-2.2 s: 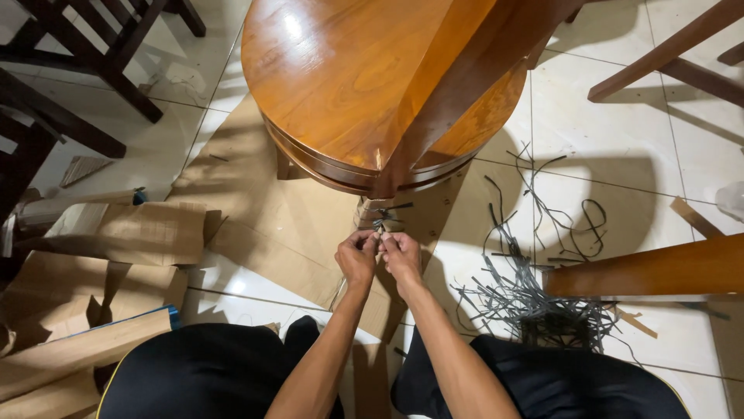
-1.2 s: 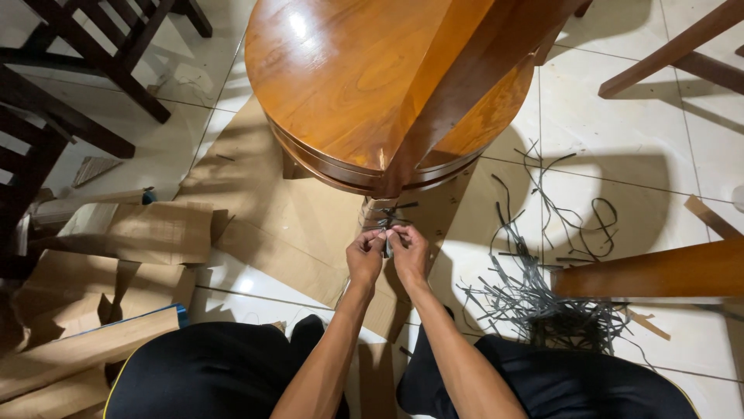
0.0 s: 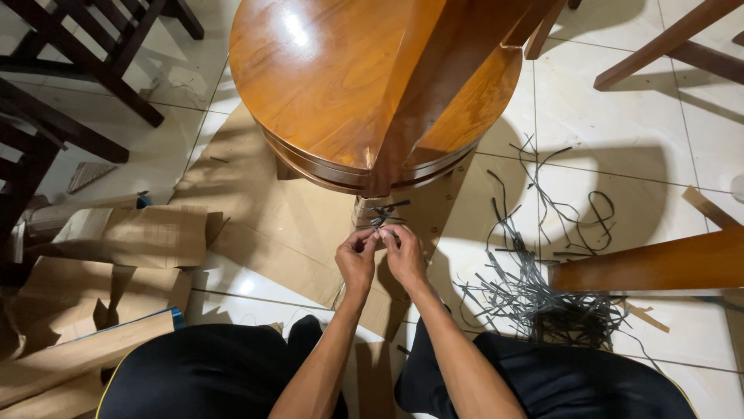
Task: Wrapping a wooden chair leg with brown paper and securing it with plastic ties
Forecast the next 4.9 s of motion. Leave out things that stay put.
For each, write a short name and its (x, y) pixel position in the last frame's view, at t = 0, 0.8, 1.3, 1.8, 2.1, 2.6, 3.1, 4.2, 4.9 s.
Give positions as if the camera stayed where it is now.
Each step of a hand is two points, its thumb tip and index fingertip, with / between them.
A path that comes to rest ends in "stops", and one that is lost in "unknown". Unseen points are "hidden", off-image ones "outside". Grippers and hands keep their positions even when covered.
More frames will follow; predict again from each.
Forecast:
gray plastic tie: hidden hidden hidden hidden hidden hidden hidden (525, 253) (531, 236)
left hand: (377, 236)/(375, 230) (368, 234)/(371, 235) (368, 307)/(366, 311) (383, 319)/(381, 314) (386, 322)/(383, 317) (368, 335)/(370, 326) outside/(322, 394) (302, 269)/(303, 257) (345, 290)/(345, 273)
right hand: (384, 233)/(379, 232) (411, 228)/(412, 229) (405, 308)/(407, 299) (416, 330)/(416, 322) (398, 328)/(403, 316) (360, 379)/(355, 360) outside (521, 266)/(522, 261) (541, 202)/(534, 203)

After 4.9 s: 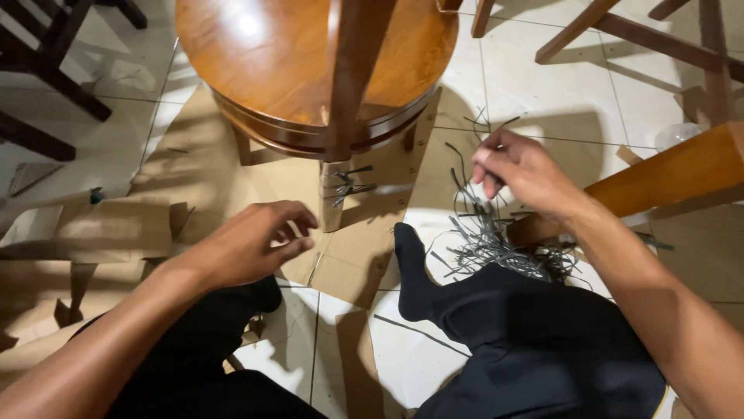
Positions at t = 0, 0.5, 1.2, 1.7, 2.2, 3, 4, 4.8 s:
gray plastic tie: (475, 186) (391, 189) (373, 209) (389, 196) (374, 202) (378, 212) (345, 218) (348, 219)
left hand: (309, 244)/(309, 232) (407, 265)/(400, 234) (371, 202)/(375, 202) (314, 191)/(314, 193) (296, 196)/(296, 198) (330, 177)/(332, 175) (342, 218)/(344, 224) (351, 217)/(353, 217)
right hand: (481, 154)/(476, 157) (393, 184)/(386, 191) (376, 221)/(376, 238) (412, 189)/(410, 202) (415, 205)/(415, 203) (381, 215)/(390, 210) (351, 231)/(347, 228) (350, 233)/(351, 234)

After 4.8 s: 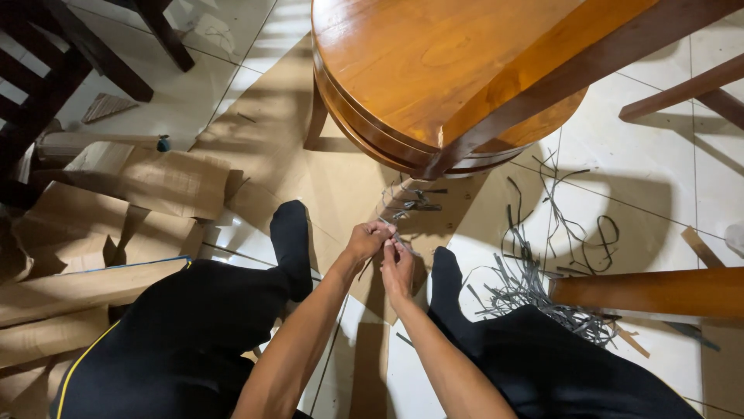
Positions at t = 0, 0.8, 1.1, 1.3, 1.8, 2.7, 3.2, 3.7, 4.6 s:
left hand: (393, 229)/(394, 228) (394, 227)/(392, 224) (403, 231)/(401, 226) (397, 232)/(396, 233) (390, 228)/(382, 244) (387, 235)/(384, 244) (378, 236)/(374, 242) (384, 230)/(384, 232) (389, 230)/(384, 228)
right hand: (389, 245)/(389, 245) (404, 236)/(399, 243) (411, 224)/(405, 232) (410, 216)/(409, 218) (393, 241)/(388, 238) (419, 227)/(419, 225) (413, 229)/(422, 225) (401, 231)/(405, 234) (398, 235)/(394, 239)

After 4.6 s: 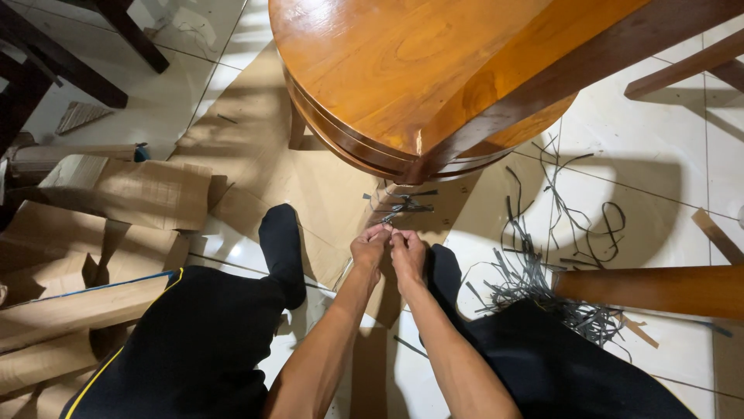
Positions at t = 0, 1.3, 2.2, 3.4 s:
gray plastic tie: (389, 223) (391, 221) (390, 221) (392, 209)
right hand: (397, 232)/(392, 237) (393, 231)/(394, 226) (395, 232)/(390, 228) (404, 266)/(405, 265)

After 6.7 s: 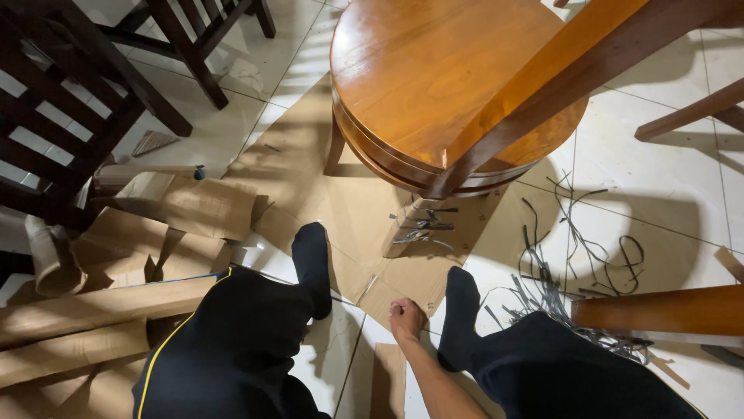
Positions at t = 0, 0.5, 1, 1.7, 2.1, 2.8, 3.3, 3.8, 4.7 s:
thin gray plastic tie: hidden hidden hidden (525, 318) (531, 298) (375, 264) (414, 292) (405, 291) (395, 246)
right hand: (396, 306)/(391, 305) (397, 303)/(392, 301) (433, 297)/(429, 295) (514, 312)/(525, 320) (529, 294)/(527, 293) (407, 300)/(404, 297) (418, 290)/(408, 289) (434, 273)/(434, 273) (421, 247)/(419, 246)

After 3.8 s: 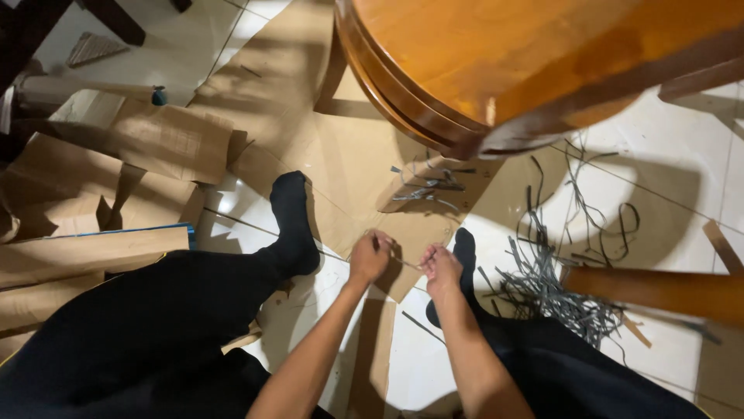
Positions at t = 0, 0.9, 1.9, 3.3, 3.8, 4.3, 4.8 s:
thin gray plastic tie: (406, 263) (398, 212) (401, 226) (406, 227) (396, 227) (404, 229) (405, 223)
left hand: (384, 242)/(386, 244) (376, 198)/(379, 203) (404, 222)/(402, 218) (406, 225)/(404, 225) (394, 228)/(394, 232) (400, 231)/(397, 232) (390, 230)/(394, 230)
right hand: (437, 245)/(436, 246) (424, 215)/(422, 213) (394, 241)/(388, 239) (416, 217)/(411, 218) (403, 226)/(399, 223) (416, 224)/(412, 222) (421, 214)/(417, 216)

